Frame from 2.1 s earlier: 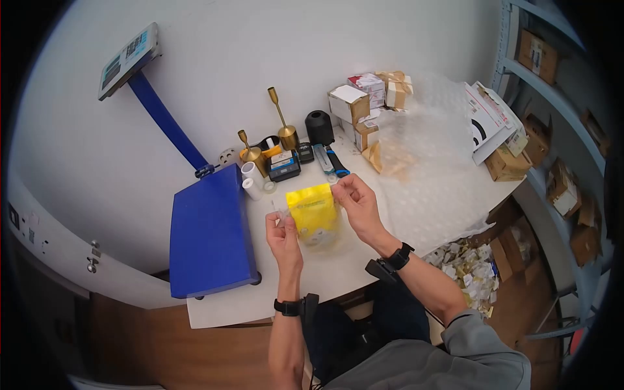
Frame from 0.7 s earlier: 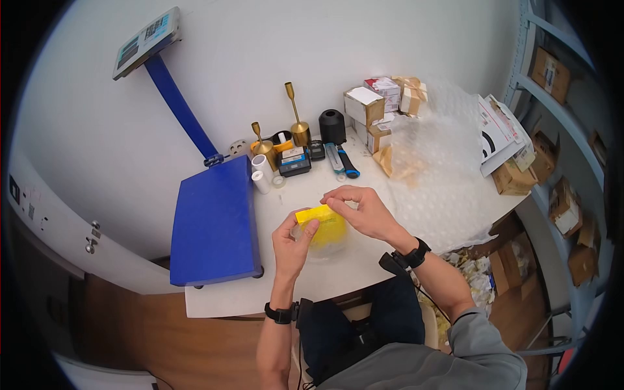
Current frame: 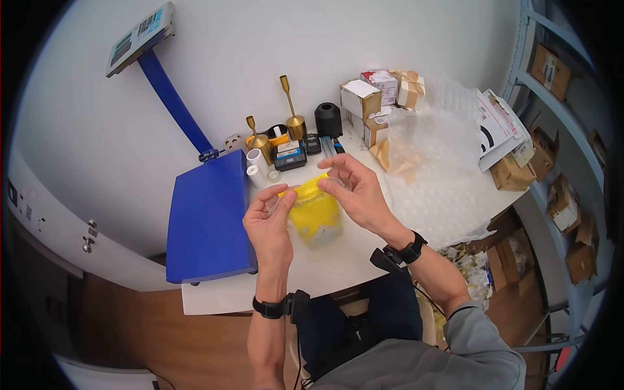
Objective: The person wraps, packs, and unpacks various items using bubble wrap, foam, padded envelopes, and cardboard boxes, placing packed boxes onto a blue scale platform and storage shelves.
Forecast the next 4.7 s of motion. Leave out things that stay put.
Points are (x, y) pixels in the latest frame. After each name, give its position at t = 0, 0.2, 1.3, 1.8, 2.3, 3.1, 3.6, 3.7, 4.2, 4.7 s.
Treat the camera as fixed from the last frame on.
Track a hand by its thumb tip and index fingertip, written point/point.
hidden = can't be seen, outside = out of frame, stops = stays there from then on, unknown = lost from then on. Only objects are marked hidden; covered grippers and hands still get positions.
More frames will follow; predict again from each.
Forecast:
yellow pouch in clear bag: (314, 211) (309, 206) (306, 215) (303, 217) (307, 222) (298, 215) (304, 214) (299, 216) (299, 224) (360, 246)
bubble wrap sheet: (433, 189) (433, 189) (433, 189) (433, 189) (433, 189) (433, 189) (431, 186) (431, 180) (370, 220) (353, 223)
left hand: (292, 193)/(284, 185) (286, 183)/(279, 176) (283, 202)/(287, 200) (280, 201)/(279, 203) (277, 208)/(275, 196) (283, 209)/(277, 205) (284, 209)/(286, 204) (276, 208)/(280, 203) (271, 213)/(280, 207) (338, 235)/(345, 232)
right hand: (321, 182)/(320, 180) (315, 171)/(314, 164) (318, 186)/(319, 174) (337, 171)/(336, 168) (316, 214)/(309, 194) (399, 246)/(398, 200) (458, 242)/(439, 222) (458, 234)/(446, 205) (298, 284)/(308, 258) (373, 227)/(370, 207)

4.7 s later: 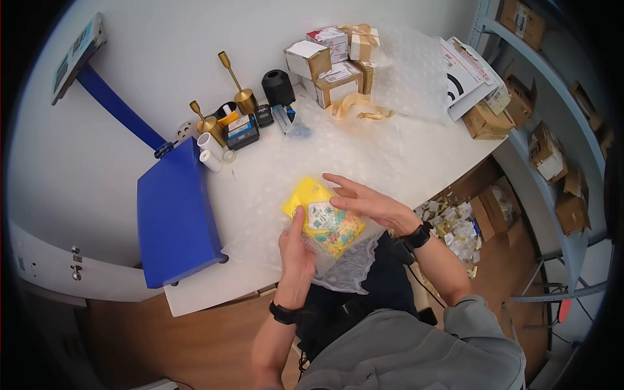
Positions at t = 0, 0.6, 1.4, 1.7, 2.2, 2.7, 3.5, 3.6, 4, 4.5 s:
yellow pouch in clear bag: (324, 217) (317, 218) (301, 224) (305, 234) (305, 234) (308, 227) (313, 220) stops
bubble wrap sheet: (317, 195) (317, 195) (295, 194) (294, 194) (300, 190) stops
left hand: (297, 209)/(306, 203) (273, 276)/(266, 271) (302, 264)/(309, 265) (325, 276)/(327, 271) (289, 278)/(299, 246) (301, 269)/(307, 244) (313, 244)/(296, 218) (312, 241)/(297, 214) (311, 252)/(297, 215) (302, 248)/(294, 214)
right hand: (332, 196)/(329, 173) (305, 205)/(308, 209) (285, 220)/(289, 221) (289, 233)/(292, 231) (300, 221)/(292, 199) (362, 253)/(350, 242) (366, 262)/(366, 258) (367, 263)/(365, 259) (350, 245)/(353, 234) (351, 272)/(347, 265)

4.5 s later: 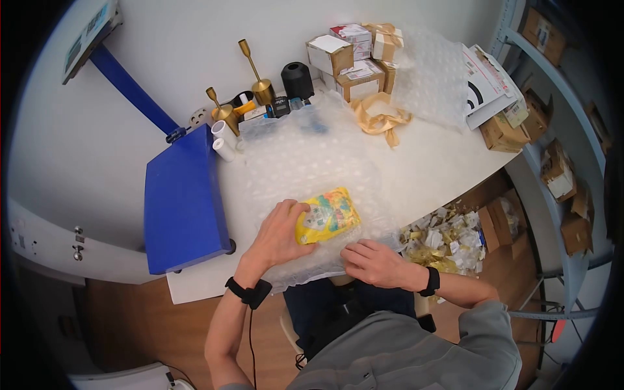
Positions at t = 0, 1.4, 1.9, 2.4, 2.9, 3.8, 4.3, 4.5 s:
yellow pouch in clear bag: (324, 216) (317, 201) (320, 204) (322, 212) (311, 191) (316, 202) (303, 186) (303, 176)
bubble wrap sheet: (310, 185) (292, 175) (308, 175) (310, 182) (299, 175) (308, 185) (308, 182) (309, 179)
left hand: (311, 246)/(307, 211) (337, 236)/(324, 190) (319, 221)/(318, 179) (317, 234)/(311, 185) (312, 196)/(296, 173) (307, 185)/(303, 179) (288, 152)/(282, 157) (300, 156)/(289, 168)
right hand: (358, 273)/(355, 267) (326, 183)/(327, 178) (331, 215)/(318, 181) (350, 225)/(337, 197) (323, 185)/(325, 173) (340, 214)/(319, 181) (329, 191)/(320, 172) (323, 178)/(316, 162)

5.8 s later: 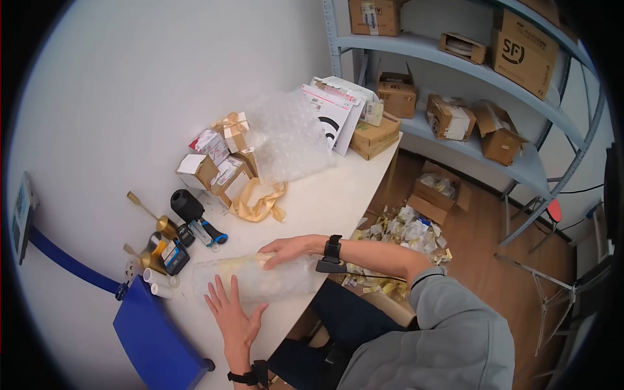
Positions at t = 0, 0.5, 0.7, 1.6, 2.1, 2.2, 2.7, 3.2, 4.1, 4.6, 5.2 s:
bubble wrap sheet: (288, 135) (288, 135) (288, 135) (288, 135) (288, 135) (288, 135) (288, 135) (288, 135) (274, 141) (267, 149) (242, 149)
white SF envelope: (327, 117) (327, 117) (327, 117) (327, 117) (327, 117) (327, 117) (327, 117) (327, 117) (306, 131) (288, 131) (282, 132)
left hand: (261, 305)/(230, 277) (236, 294)/(220, 296) (232, 290)/(210, 289) (248, 302)/(227, 293) stops
right hand: (265, 269)/(255, 265) (265, 285)/(261, 279) (261, 289)/(261, 275) (267, 261)/(263, 270) (283, 258)/(275, 259) (311, 244)/(301, 241) (391, 179)/(388, 175) (344, 116)/(354, 111) (313, 127)/(318, 124) (294, 167)/(309, 146) (274, 155)/(275, 144)

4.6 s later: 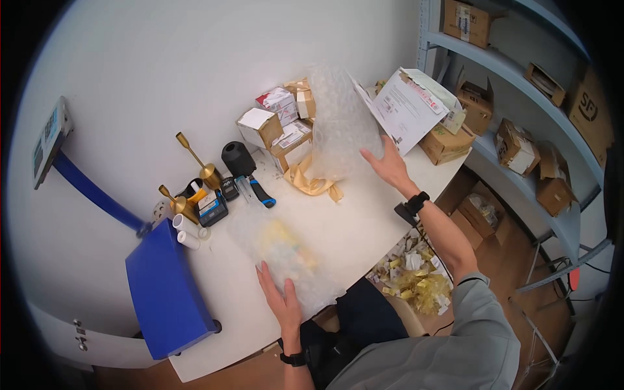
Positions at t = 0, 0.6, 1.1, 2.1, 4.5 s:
bubble wrap sheet: (340, 124) (315, 118) (352, 71) (372, 104) (372, 104)
white SF envelope: (369, 112) (366, 113) (374, 114) (382, 114) (382, 114)
cardboard box with white labels: (517, 148) (517, 148) (517, 148) (517, 148) (508, 178)
right hand: (366, 151)/(386, 134) (353, 134)/(355, 122) (395, 94)/(401, 87) (445, 234)/(446, 232) (524, 200)/(511, 202)

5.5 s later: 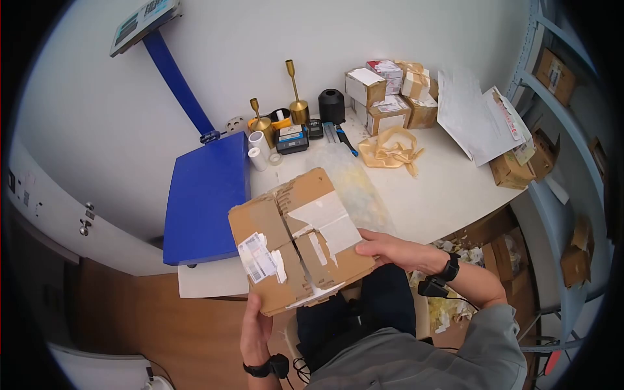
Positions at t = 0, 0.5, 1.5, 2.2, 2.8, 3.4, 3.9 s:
yellow pouch in clear bag: (358, 191) (351, 188) (440, 184) stops
bubble wrap sheet: (355, 190) (349, 196) (440, 186) stops
cardboard box with white labels: (302, 240) (306, 256) (329, 214) (336, 216) (326, 220) (323, 207) (314, 201)
bubble-wrapped bottle: hidden hidden hidden hidden hidden (334, 190) (330, 215)
left hand: (246, 292)/(260, 270) (266, 304)/(262, 281) (327, 264)/(294, 215) (324, 261)/(300, 213) (242, 254)/(239, 252) (322, 255)/(302, 217) (328, 271)/(322, 244)
right hand: (356, 244)/(344, 234) (345, 221)/(351, 178) (343, 259)/(344, 238) (396, 234)/(395, 224) (382, 213)/(384, 188) (351, 166)/(350, 149) (334, 180)/(321, 156)

